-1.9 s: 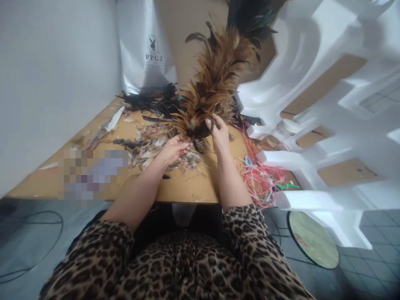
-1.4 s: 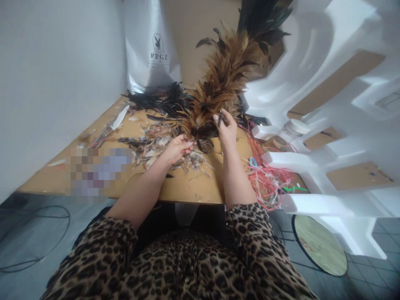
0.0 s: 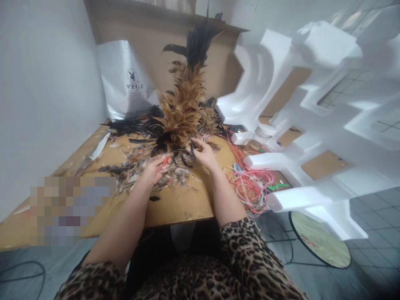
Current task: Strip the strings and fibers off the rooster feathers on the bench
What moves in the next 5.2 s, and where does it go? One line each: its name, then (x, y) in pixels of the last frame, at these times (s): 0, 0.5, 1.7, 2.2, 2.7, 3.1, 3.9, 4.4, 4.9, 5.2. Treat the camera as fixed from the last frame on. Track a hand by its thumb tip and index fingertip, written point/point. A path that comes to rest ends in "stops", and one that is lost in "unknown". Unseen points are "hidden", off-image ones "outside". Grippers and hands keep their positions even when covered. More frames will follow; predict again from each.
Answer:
brown and black feather duster: (186, 96) (200, 108) (156, 87) (191, 97) (200, 103) (202, 108) (154, 85) (157, 86) (163, 85) (166, 85)
black-handled scissors: (192, 147) (205, 139) (188, 151) (192, 144) (200, 139) (206, 140) (202, 150) (213, 165) (227, 166) (226, 166)
left hand: (167, 158)/(171, 157) (171, 162)/(172, 162) (162, 152)/(161, 153) (172, 159)/(169, 158) (174, 161)/(171, 156) (174, 161)/(171, 155) (163, 155)/(159, 154) (164, 155)/(159, 154) (166, 155)/(161, 154) (168, 156)/(163, 156)
right hand: (187, 149)/(189, 139) (199, 140)/(200, 134) (188, 157)/(186, 145) (188, 146)/(193, 135) (195, 141)/(201, 132) (203, 137)/(207, 130) (200, 152)/(202, 143) (214, 167)/(215, 165) (226, 169)/(227, 169) (226, 167)/(227, 165)

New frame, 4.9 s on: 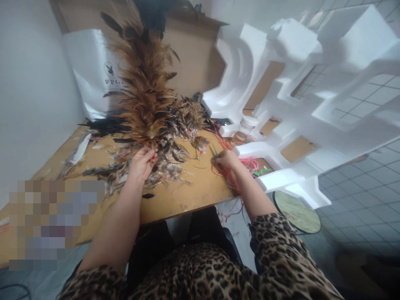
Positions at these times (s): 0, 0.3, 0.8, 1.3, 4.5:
brown and black feather duster: (147, 79) (149, 80) (157, 79) (174, 85) hidden
left hand: (156, 152)/(151, 151) (158, 153)/(153, 153) (165, 156)/(162, 156) (169, 157)/(169, 160) (165, 153)/(167, 151)
right hand: (216, 161)/(217, 161) (215, 159)/(216, 157) (162, 168)/(162, 163) (163, 160)/(168, 160) (188, 190)/(172, 202)

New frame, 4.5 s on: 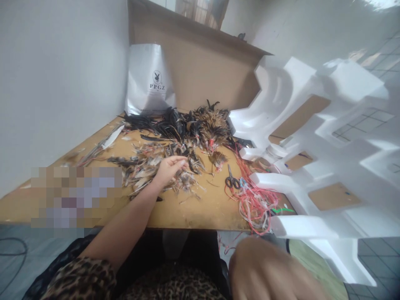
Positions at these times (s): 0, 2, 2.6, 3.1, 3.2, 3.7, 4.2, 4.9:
right hand: (206, 211)/(185, 217) (181, 184)/(181, 184) (192, 161)/(189, 164) (182, 164)/(180, 164) (177, 165)/(175, 166) (174, 166)/(175, 168) (171, 166)/(176, 169) (182, 158)/(181, 161)

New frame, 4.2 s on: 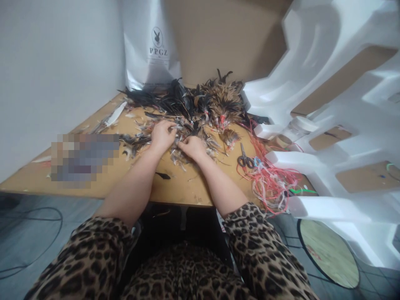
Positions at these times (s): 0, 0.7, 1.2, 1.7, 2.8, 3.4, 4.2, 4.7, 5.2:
long dark rooster feather with pale quill: hidden (178, 123) (193, 122) (176, 111) (179, 104) (180, 105) (174, 101) (179, 105) (174, 99)
small bunch of black and brown rooster feathers: hidden (195, 123) (203, 112) (200, 124) (194, 122) (188, 118) (185, 115) (180, 122) (180, 118)
left hand: (175, 130)/(177, 126) (176, 126)/(177, 124) (191, 142)/(188, 145) (183, 130)/(184, 127) (186, 133)/(187, 131) (184, 129)/(181, 133) (179, 123)/(177, 128) (189, 133)/(185, 138) (184, 129)/(182, 135)
right hand: (178, 143)/(184, 147) (189, 133)/(189, 137) (193, 128)/(192, 131) (203, 123)/(202, 126) (193, 136)/(197, 136) (188, 136)/(186, 133) (186, 134)/(185, 138) (187, 134)/(188, 138) (189, 134)/(190, 134)

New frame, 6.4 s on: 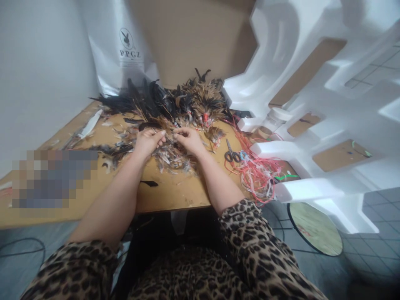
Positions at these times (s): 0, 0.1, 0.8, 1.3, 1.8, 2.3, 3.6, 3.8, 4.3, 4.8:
long dark rooster feather with pale quill: (149, 103) (153, 103) (118, 104) (114, 108) (128, 113) (134, 109) (179, 113) (169, 107) (158, 102) (165, 105)
small bunch of black and brown rooster feathers: (159, 123) (159, 127) (165, 123) (162, 129) (177, 118) (182, 118) (194, 111) (197, 114) (182, 114) (180, 114)
left hand: (166, 132)/(165, 139) (167, 134)/(166, 141) (156, 127)/(154, 132) (152, 120)/(147, 129) (153, 121)/(150, 129) (163, 128)/(161, 137) (177, 142)/(175, 145) (170, 137)/(170, 138) (166, 133)/(166, 134) (171, 135)/(170, 136)
right hand: (174, 136)/(173, 135) (173, 137)/(172, 136) (172, 139)/(174, 139) (170, 141)/(172, 142) (175, 136)/(176, 134) (165, 142)/(171, 143) (174, 135)/(178, 140) (173, 133)/(174, 136) (171, 136)/(173, 141) (167, 135)/(173, 143)

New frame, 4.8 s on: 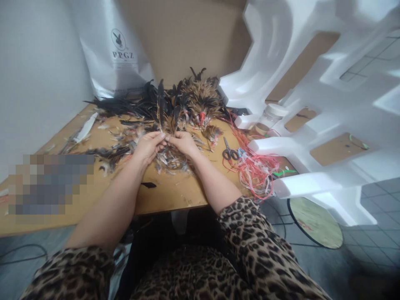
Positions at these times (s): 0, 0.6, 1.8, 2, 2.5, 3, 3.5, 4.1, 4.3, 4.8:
long dark rooster feather with pale quill: (160, 105) (141, 94) (140, 94) (141, 94) (165, 107) (165, 108) (153, 103) (166, 105) (164, 105) (153, 102)
small bunch of black and brown rooster feathers: (175, 114) (164, 116) (179, 116) (185, 116) (201, 125) (200, 124) (176, 112) (169, 118) (170, 117) (163, 117)
left hand: (167, 135)/(166, 136) (156, 129)/(154, 130) (154, 127)/(155, 128) (156, 128)/(155, 128) (169, 137)/(170, 137) (170, 139)/(170, 139) (165, 135)/(165, 135) (167, 137)/(166, 138) (167, 137)/(165, 138) (163, 134)/(160, 135)
right hand: (164, 135)/(170, 143) (164, 140)/(164, 147) (162, 146)/(168, 146) (164, 141)/(169, 143) (168, 127)/(170, 133) (166, 132)/(169, 136) (173, 134)/(170, 135) (167, 143)/(170, 147) (166, 143)/(167, 146) (166, 140)/(167, 144)

